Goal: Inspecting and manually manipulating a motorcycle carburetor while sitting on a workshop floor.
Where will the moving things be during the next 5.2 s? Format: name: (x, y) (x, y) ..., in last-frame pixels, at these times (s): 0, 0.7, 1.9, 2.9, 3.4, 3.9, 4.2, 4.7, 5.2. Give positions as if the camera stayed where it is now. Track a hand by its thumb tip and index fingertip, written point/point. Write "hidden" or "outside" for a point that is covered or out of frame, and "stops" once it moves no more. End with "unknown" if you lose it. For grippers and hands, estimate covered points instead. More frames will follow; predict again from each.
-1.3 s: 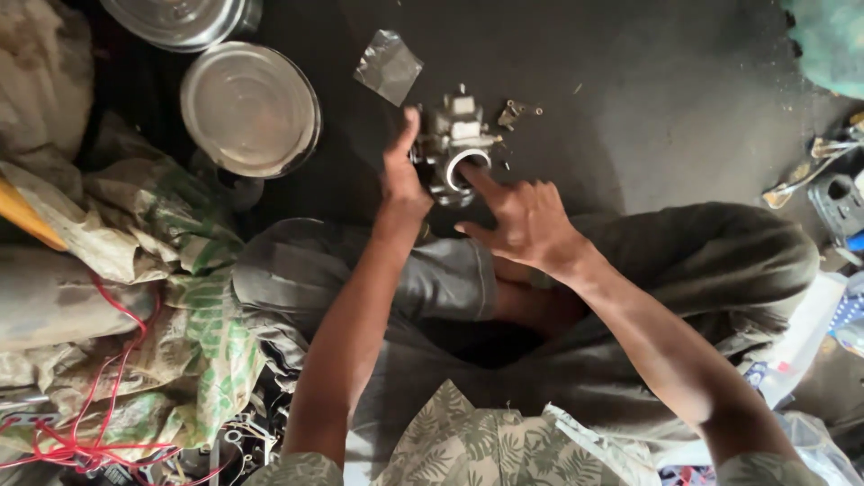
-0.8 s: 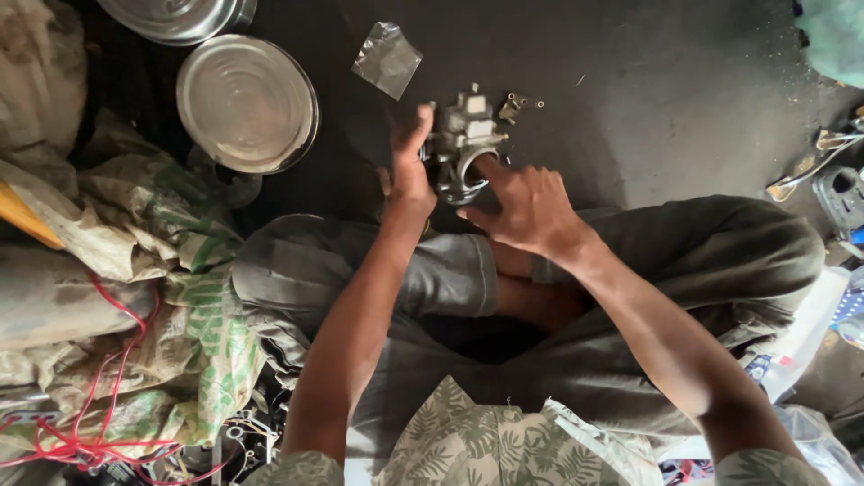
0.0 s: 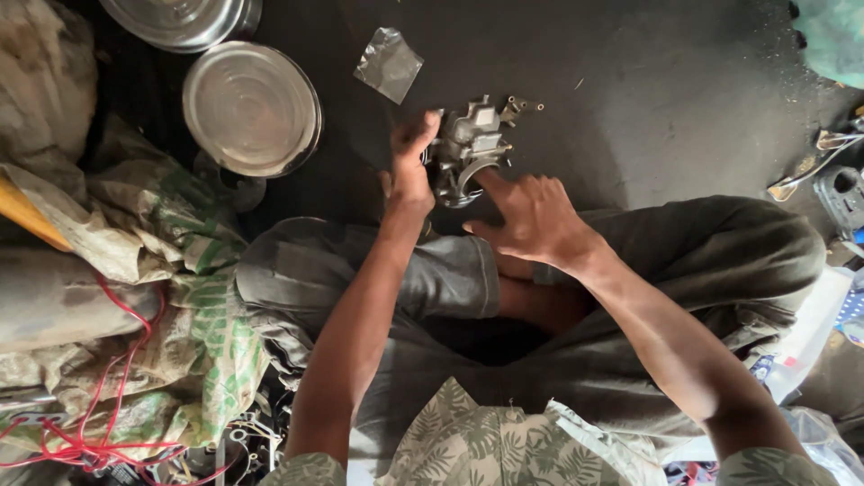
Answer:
silver metal motorcycle carburetor: (467, 150) (469, 147) (463, 140) (468, 140) (479, 129) (468, 145) (463, 139) stops
left hand: (429, 124)/(432, 113) (434, 116)/(442, 109) (427, 113)/(430, 105) (428, 118)/(429, 102) (419, 106)/(448, 104) (437, 111)/(444, 94) (426, 110)/(438, 93) (427, 110)/(443, 91) (416, 109)/(430, 89)
right hand: (471, 228)/(476, 174) (487, 223)/(481, 175) (481, 227)/(474, 168) (474, 194)/(477, 174) (482, 182)/(500, 140) (480, 205)/(486, 152) (481, 199)/(484, 142) (483, 196)/(483, 151) (487, 206)/(483, 137)

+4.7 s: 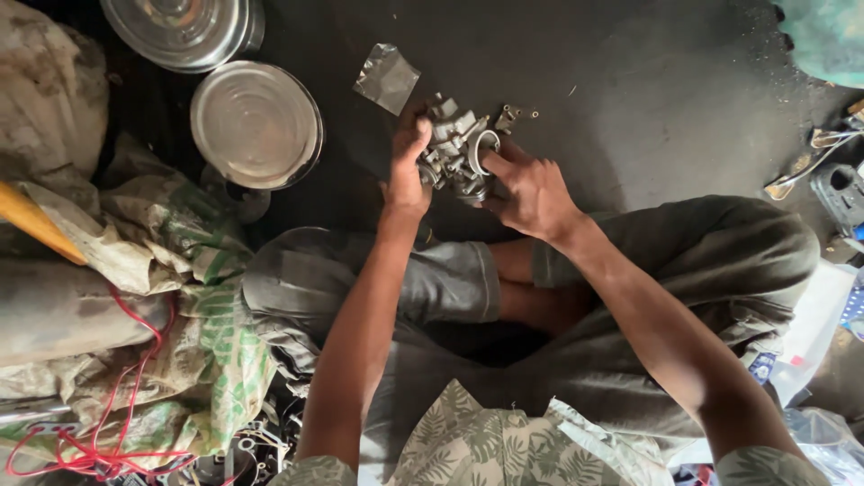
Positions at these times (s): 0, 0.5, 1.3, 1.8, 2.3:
left hand: (421, 122)/(437, 104) (411, 122)/(425, 103) (407, 118)/(434, 118) (407, 119)/(440, 115) (410, 119)/(434, 125)

